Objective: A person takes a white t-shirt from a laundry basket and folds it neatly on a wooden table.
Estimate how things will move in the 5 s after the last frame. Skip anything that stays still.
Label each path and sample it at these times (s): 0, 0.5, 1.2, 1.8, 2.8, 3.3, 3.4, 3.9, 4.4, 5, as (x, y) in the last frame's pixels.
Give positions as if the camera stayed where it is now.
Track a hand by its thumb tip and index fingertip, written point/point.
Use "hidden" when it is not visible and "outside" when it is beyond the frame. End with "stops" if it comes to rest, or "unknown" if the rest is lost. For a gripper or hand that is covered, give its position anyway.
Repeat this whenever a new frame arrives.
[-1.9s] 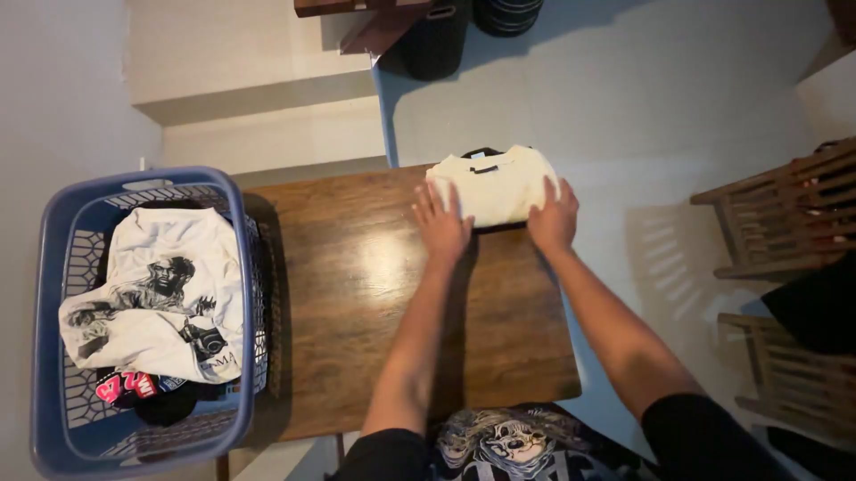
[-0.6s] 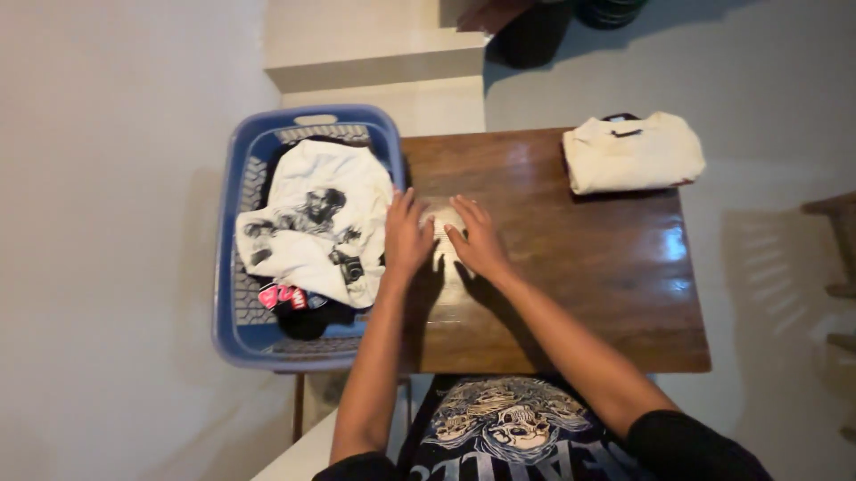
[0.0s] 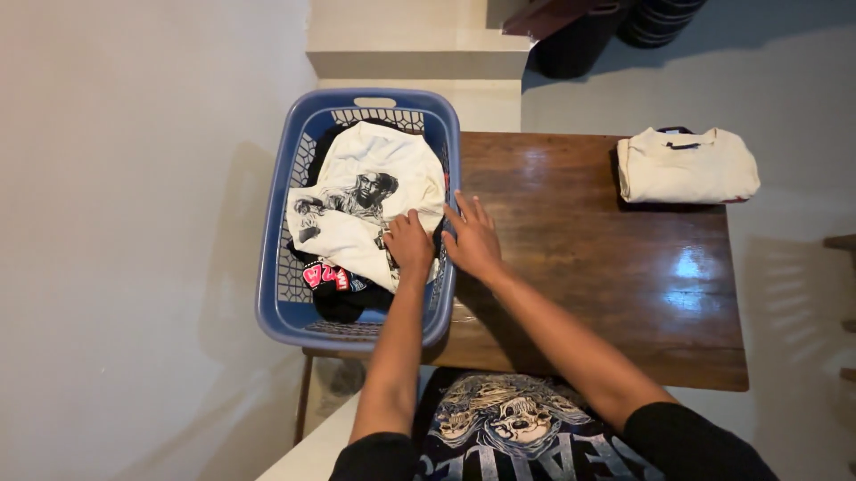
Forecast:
white t-shirt with black prints: (368, 200) (387, 212) (449, 242) (522, 218) (624, 260) (612, 280) (610, 279) (586, 247) (609, 257) (605, 258)
left hand: (430, 234)/(415, 217) (447, 224)/(458, 207) (472, 251)/(481, 230) (483, 160)/(469, 125) (582, 285)/(577, 278) (645, 256)/(646, 216) (651, 242)/(634, 226) (613, 193)/(616, 182) (552, 259)/(555, 251) (515, 267)/(522, 260)
right hand: (444, 235)/(443, 208) (451, 230)/(454, 180) (498, 180)/(498, 165) (614, 210)/(606, 209) (708, 221)/(707, 217) (640, 243)/(645, 242) (646, 239)/(646, 219) (599, 266)/(593, 266) (627, 256)/(636, 248) (670, 288)/(664, 278)

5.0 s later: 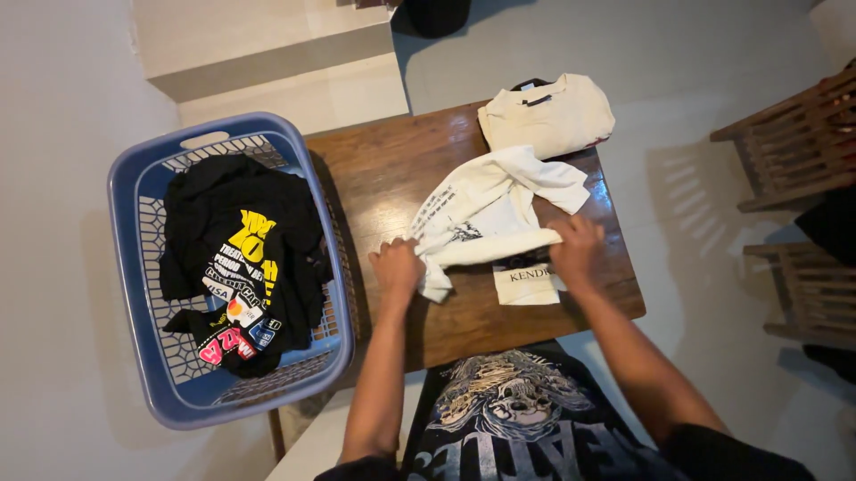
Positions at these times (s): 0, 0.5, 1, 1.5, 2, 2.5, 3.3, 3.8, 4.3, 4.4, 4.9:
white t-shirt with black prints: (495, 224) (488, 257) (493, 257) (493, 259) (501, 264) (508, 258) (501, 256) (501, 254) (487, 256) stops
left hand: (411, 258)/(418, 249) (460, 280)/(457, 246) (465, 316)/(448, 259) (431, 225)/(425, 218) (458, 228)/(444, 245) (458, 248)/(447, 245) (444, 257)/(423, 228) (404, 238)/(390, 232) (362, 237)/(348, 226) (380, 230)/(369, 210) (474, 284)/(466, 269)
right hand: (557, 239)/(548, 231) (538, 245)/(550, 232) (569, 176)/(572, 175) (532, 248)/(565, 218) (557, 240)/(572, 231) (577, 218)/(585, 217) (513, 246)/(520, 223) (570, 220)/(592, 201) (564, 225)/(585, 204) (565, 226)/(586, 206) (588, 245)/(594, 237)

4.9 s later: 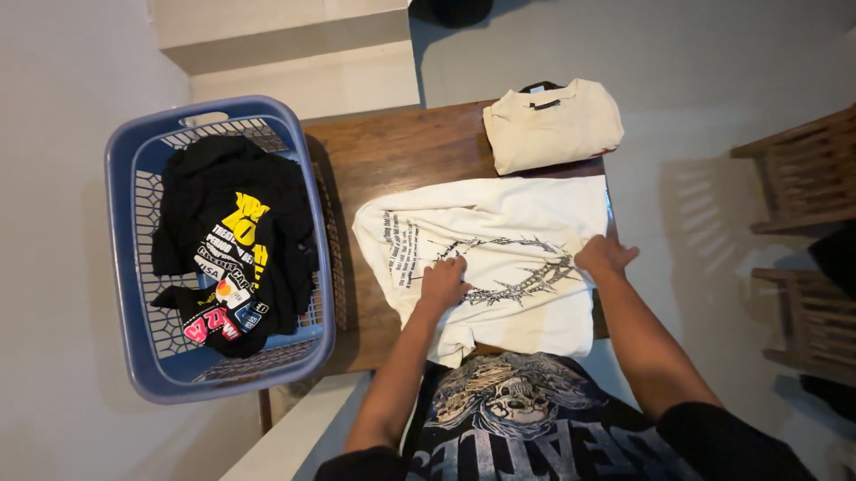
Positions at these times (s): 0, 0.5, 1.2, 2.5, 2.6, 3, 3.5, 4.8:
white t-shirt with black prints: (488, 263) (487, 261) (485, 258) (470, 252) (471, 258) (479, 264) (478, 267) (494, 263)
left hand: (469, 286)/(463, 270) (455, 198)/(451, 182) (428, 154)/(423, 153) (408, 167)/(393, 149) (418, 200)/(415, 183) (397, 231)/(389, 232) (390, 229)/(387, 214) (371, 211)/(369, 201)
right hand: (588, 257)/(596, 249) (498, 236)/(492, 205) (488, 247)/(496, 226) (480, 152)/(486, 132) (489, 168)/(485, 144) (489, 234)/(492, 229) (516, 213)/(525, 202) (553, 200)/(552, 204)

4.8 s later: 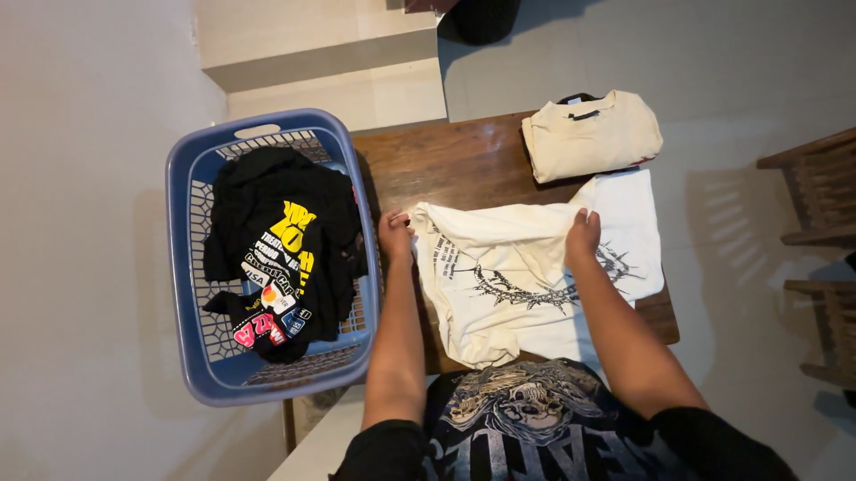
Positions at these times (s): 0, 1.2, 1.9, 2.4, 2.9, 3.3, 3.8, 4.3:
left hand: (402, 219)/(399, 209) (436, 228)/(435, 230) (435, 232)/(417, 225) (421, 222)/(400, 223) (498, 282)/(479, 254) (487, 279)/(488, 278) (516, 306)/(502, 266) (520, 271)/(519, 257)
right hand: (584, 207)/(582, 212) (541, 223)/(548, 225) (533, 242)/(538, 235) (537, 262)/(541, 221) (535, 270)/(532, 229) (532, 256)/(532, 243) (526, 247)/(528, 243) (564, 225)/(560, 220)

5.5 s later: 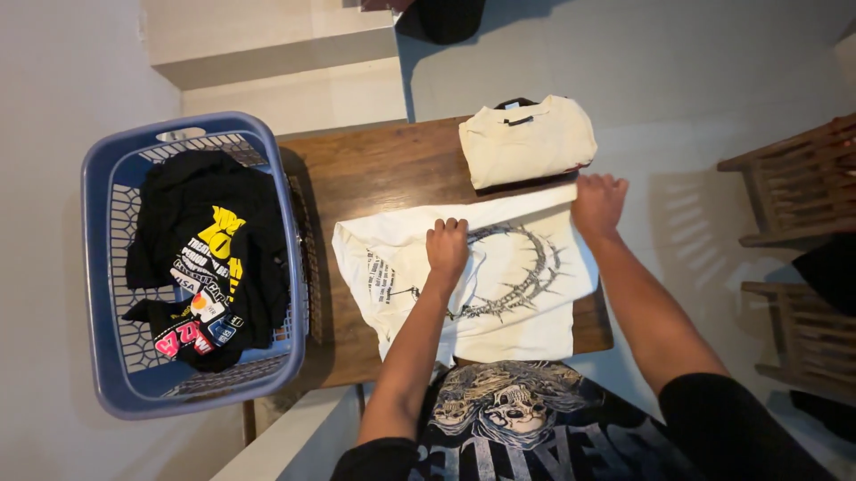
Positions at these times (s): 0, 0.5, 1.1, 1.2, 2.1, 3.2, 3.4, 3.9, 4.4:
left hand: (458, 229)/(463, 229) (462, 238)/(466, 239) (446, 259)/(430, 240) (431, 263)/(419, 249) (383, 261)/(372, 242) (352, 257)/(347, 248) (392, 290)/(403, 279) (401, 303)/(403, 280) (419, 303)/(419, 296)
right hand: (582, 191)/(580, 187) (576, 240)/(577, 224) (567, 257)/(583, 230) (560, 256)/(581, 231) (462, 265)/(467, 258) (457, 284)/(469, 277) (459, 276)/(473, 260) (474, 266)/(464, 255) (459, 278)/(459, 263)

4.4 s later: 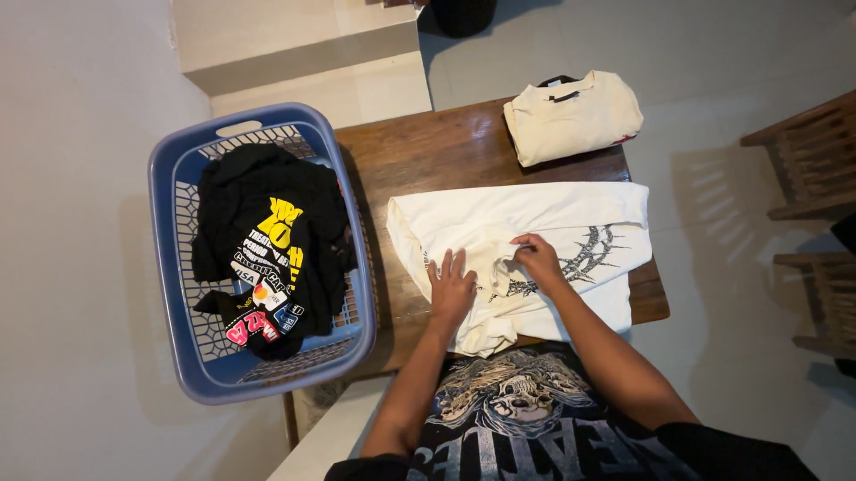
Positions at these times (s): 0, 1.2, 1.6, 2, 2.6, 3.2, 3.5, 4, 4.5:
left hand: (474, 285)/(474, 279) (433, 231)/(430, 229) (441, 241)/(431, 232) (456, 239)/(455, 234) (475, 249)/(471, 241) (477, 250)/(473, 232) (474, 251)/(468, 235) (491, 265)/(483, 238) (473, 294)/(467, 258)
right hand: (511, 259)/(510, 244) (509, 228)/(513, 222) (506, 242)/(510, 221) (535, 238)/(532, 229) (559, 234)/(564, 230) (612, 231)/(616, 217) (623, 228)/(627, 226) (594, 236)/(594, 222) (508, 302)/(494, 285)

